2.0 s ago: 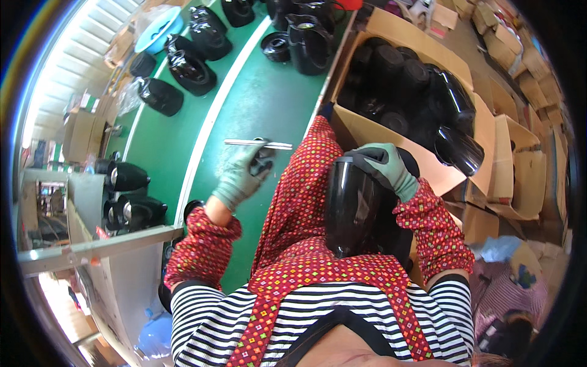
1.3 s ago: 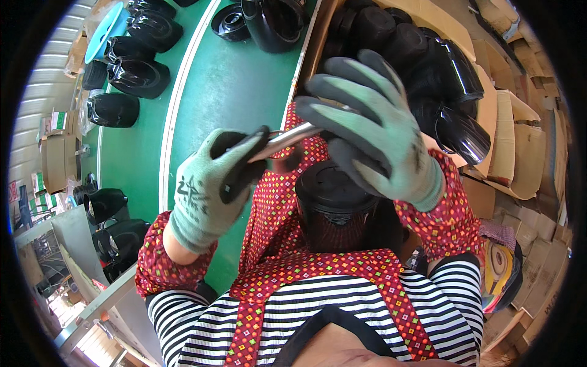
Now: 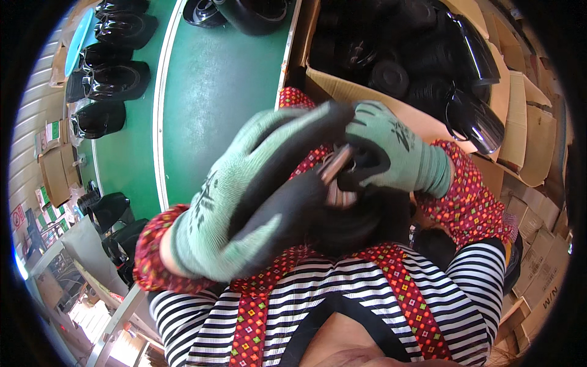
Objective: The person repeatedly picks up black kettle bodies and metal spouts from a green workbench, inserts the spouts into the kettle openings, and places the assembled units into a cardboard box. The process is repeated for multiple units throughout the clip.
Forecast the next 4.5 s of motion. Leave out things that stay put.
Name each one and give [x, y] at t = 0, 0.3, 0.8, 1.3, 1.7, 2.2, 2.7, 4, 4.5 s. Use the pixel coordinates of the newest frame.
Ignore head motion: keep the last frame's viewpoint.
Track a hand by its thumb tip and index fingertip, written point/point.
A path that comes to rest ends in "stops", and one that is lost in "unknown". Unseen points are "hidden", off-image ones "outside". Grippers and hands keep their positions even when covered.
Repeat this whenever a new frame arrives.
metal T-handle socket wrench: [338, 174] [335, 159] [335, 172] [339, 168] [350, 174] [351, 156] hidden hidden [210, 155]
glossy black kettle body: [341, 220] [341, 220] [341, 220] [341, 220] [341, 220] [320, 215] [328, 220] [344, 230] [353, 192]
left hand: [328, 213]/[341, 138] [327, 192]/[323, 129] [316, 160]/[326, 132] [320, 144]/[338, 116] [314, 193]/[326, 165] [368, 186]/[395, 148] [374, 191]/[389, 168] [241, 136]/[240, 111] [272, 171]/[249, 130]
right hand: [345, 180]/[339, 143] [331, 182]/[329, 139] [363, 183]/[347, 128] [364, 175]/[353, 133] [362, 132]/[316, 97] [254, 116]/[243, 107] [268, 124]/[260, 126] [342, 244]/[330, 197] [378, 154]/[376, 139]

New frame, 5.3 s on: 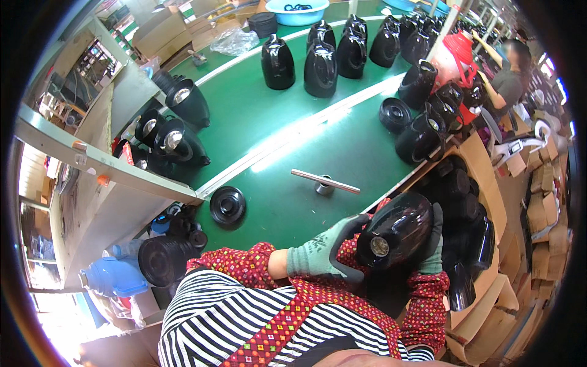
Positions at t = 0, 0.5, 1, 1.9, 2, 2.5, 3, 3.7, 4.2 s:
glossy black kettle body: [396, 231] [307, 114] [282, 91] [286, 89] stops
glossy black kettle body: [188, 101] [188, 101] [188, 101] [218, 99] [225, 104] [362, 230] [373, 262] [363, 212] [382, 239]
round black kettle base cap: hidden hidden hidden hidden hidden hidden hidden [426, 237] [432, 256]
left hand: [356, 277]/[367, 217] [280, 133]/[282, 130] [269, 90]/[250, 91] [217, 106]/[207, 95] [225, 124]/[220, 109] [316, 248]/[335, 233] [363, 240]/[364, 217] [367, 217]/[363, 203] [363, 248]/[368, 219]
right hand: [436, 207]/[413, 203] [385, 155]/[362, 155] [389, 190]/[373, 190] [382, 214]/[368, 205] [371, 205]/[361, 194] [382, 234]/[364, 217] [418, 267]/[400, 247] [415, 236]/[433, 220] [426, 277]/[442, 227]

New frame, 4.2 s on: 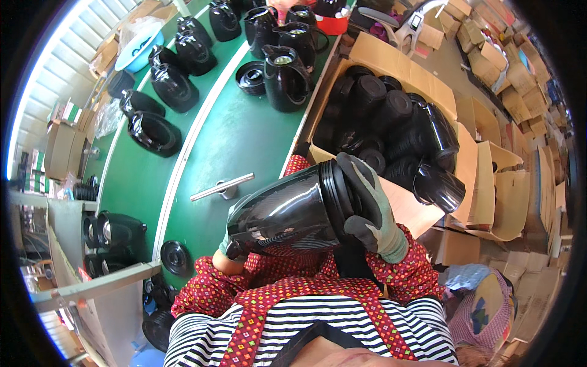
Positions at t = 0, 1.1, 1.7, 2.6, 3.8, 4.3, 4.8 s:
metal T-handle socket wrench: [225, 188] [225, 188] [225, 188] [225, 188] [225, 188] [223, 189] [277, 194]
glossy black kettle body: [284, 213] [297, 272] [279, 260] [288, 234] [332, 241] [325, 257] [323, 248]
round black kettle base cap: [343, 200] [352, 257] [342, 257] [346, 232] [382, 210] [330, 222] [326, 227]
left hand: [281, 228]/[277, 195] [247, 258]/[233, 236] [244, 240]/[236, 216] [229, 206]/[246, 191] [287, 262]/[283, 222] [217, 203]/[207, 169] [246, 209]/[261, 179]
right hand: [344, 231]/[342, 158] [340, 217]/[313, 216] [342, 285]/[339, 195] [348, 202]/[324, 181] [374, 190]/[349, 172] [311, 210]/[301, 212] [305, 191]/[284, 163]

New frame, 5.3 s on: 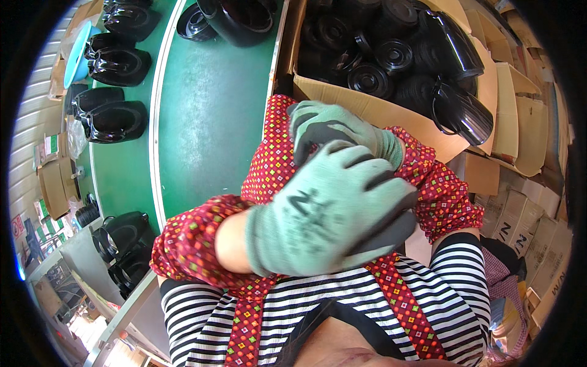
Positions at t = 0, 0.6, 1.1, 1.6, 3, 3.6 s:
metal T-handle socket wrench: [282, 169] [324, 170] [335, 170] [325, 168] [323, 178] [318, 163]
left hand: [382, 245]/[407, 197] [260, 271]/[302, 252] [320, 197]/[318, 126] [306, 160]/[312, 140] [301, 173]/[306, 156] [296, 144]/[305, 127]
right hand: [317, 154]/[297, 138] [337, 188]/[329, 150] [333, 188]/[328, 141] [360, 180]/[344, 133] [343, 183]/[335, 141] [333, 151]/[330, 129]

